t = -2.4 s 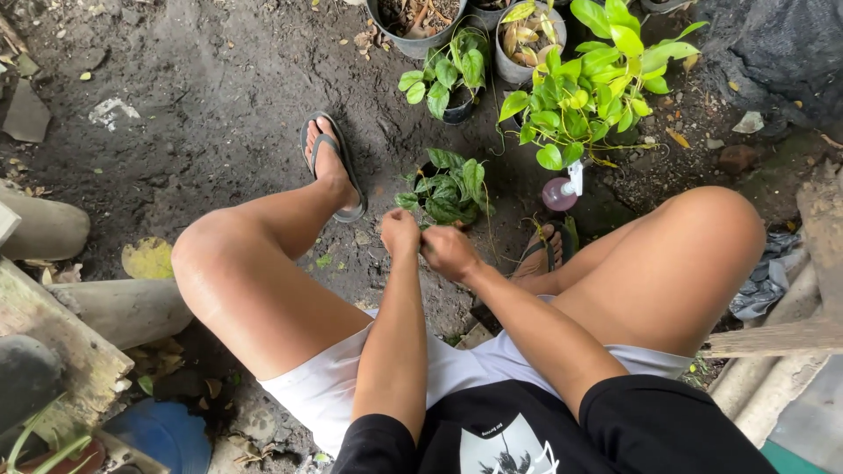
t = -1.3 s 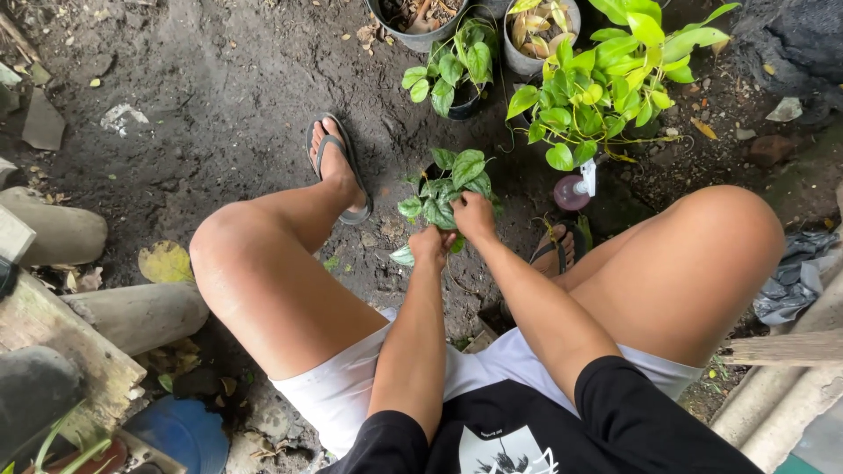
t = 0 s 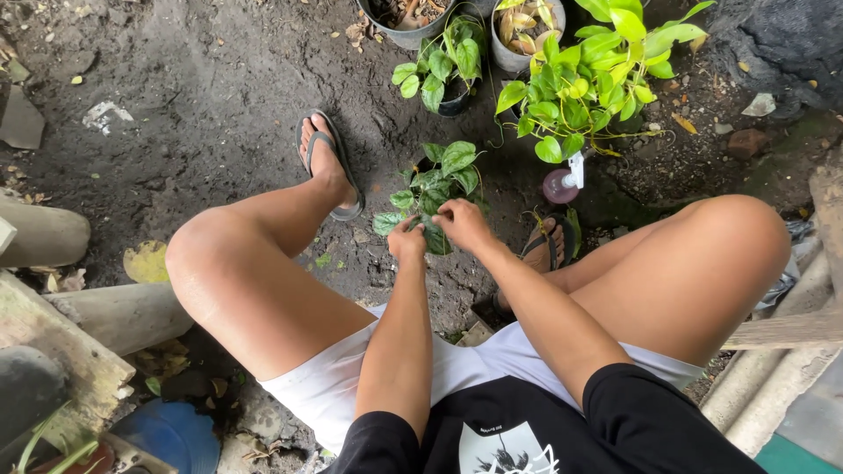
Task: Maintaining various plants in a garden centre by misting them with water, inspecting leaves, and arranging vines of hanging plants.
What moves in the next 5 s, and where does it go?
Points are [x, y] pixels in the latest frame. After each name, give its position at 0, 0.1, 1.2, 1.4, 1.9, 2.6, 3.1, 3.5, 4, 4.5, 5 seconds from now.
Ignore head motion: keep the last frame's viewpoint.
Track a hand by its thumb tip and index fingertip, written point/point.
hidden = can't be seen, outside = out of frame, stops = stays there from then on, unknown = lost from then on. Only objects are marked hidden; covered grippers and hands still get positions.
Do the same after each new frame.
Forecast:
purple spray bottle with white trigger: [562, 183] [562, 183] [557, 179] [557, 187] [506, 167] [469, 208] [483, 239] [505, 196] [513, 179] [508, 194] [508, 194]
left hand: [418, 224]/[412, 220] [421, 222]/[413, 222] [531, 207]/[532, 204] [530, 196]/[531, 194] [498, 150]/[493, 147] [413, 170]/[417, 173] [437, 218]/[427, 223] [440, 215]/[420, 222] [430, 215]/[425, 221] [419, 217]/[421, 213] [398, 210]/[420, 211]
right hand: [439, 219]/[442, 214] [434, 226]/[440, 216] [553, 181]/[567, 173] [560, 187]/[566, 186] [495, 182]/[506, 177] [463, 207]/[458, 167] [482, 247]/[475, 228] [502, 189]/[508, 182] [523, 179]/[530, 172] [428, 222]/[415, 204] [423, 241]/[411, 219]

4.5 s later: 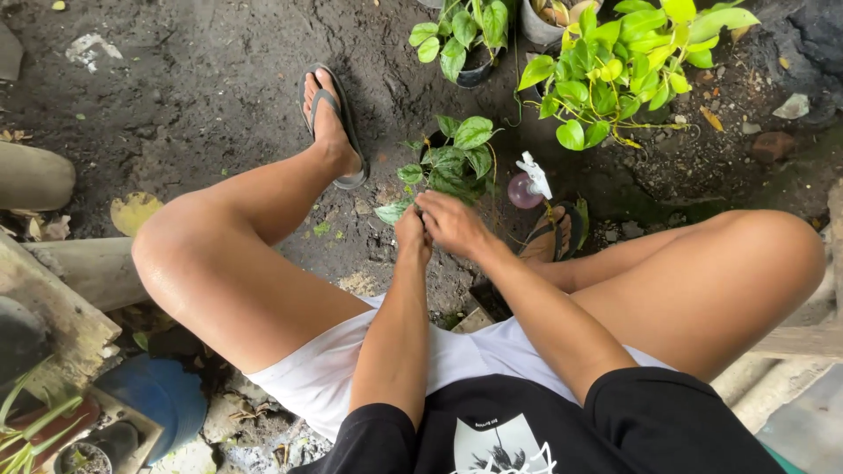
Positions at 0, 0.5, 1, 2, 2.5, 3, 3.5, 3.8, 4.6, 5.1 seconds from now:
left hand: [419, 208]/[420, 204] [399, 197]/[420, 202] [416, 203]/[406, 209] [420, 205]/[411, 211] [416, 210]/[410, 209] [436, 195]/[419, 192] [437, 188]/[435, 180] [466, 196]/[468, 198] [526, 228]/[513, 229] [510, 253]/[503, 250]
right hand: [430, 213]/[420, 194] [422, 232]/[413, 208] [429, 220]/[427, 220] [428, 242]/[438, 241] [433, 245]/[438, 248] [455, 201]/[456, 187] [478, 182]/[487, 178] [490, 194]/[484, 195] [518, 249]/[513, 252] [536, 206]/[544, 198]

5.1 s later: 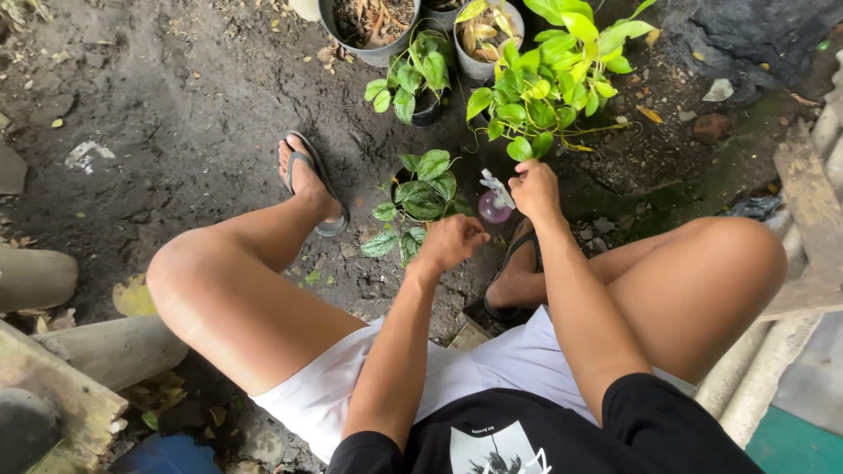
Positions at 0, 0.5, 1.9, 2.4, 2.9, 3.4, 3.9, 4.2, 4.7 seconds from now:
purple spray bottle with white trigger: [495, 201] [503, 175] hidden hidden hidden hidden hidden hidden hidden
dark-leaved vine in black hanging pot: [420, 196] [420, 196] [431, 197] [423, 194] [421, 202] [436, 204] [432, 188] [427, 139] outside
left hand: [487, 240]/[481, 238] [494, 222]/[486, 223] [415, 142]/[410, 106] [436, 193]/[421, 183] [427, 181]/[403, 168] [430, 166]/[434, 166] [410, 151]/[421, 159] [383, 33]/[401, 62] outside
right hand: [508, 184]/[515, 174] [514, 181]/[518, 176] [437, 52]/[435, 37] [410, 28]/[411, 14] [414, 22]/[413, 8] [418, 19]/[407, 13] [429, 63]/[407, 58] [425, 29]/[414, 19] outside

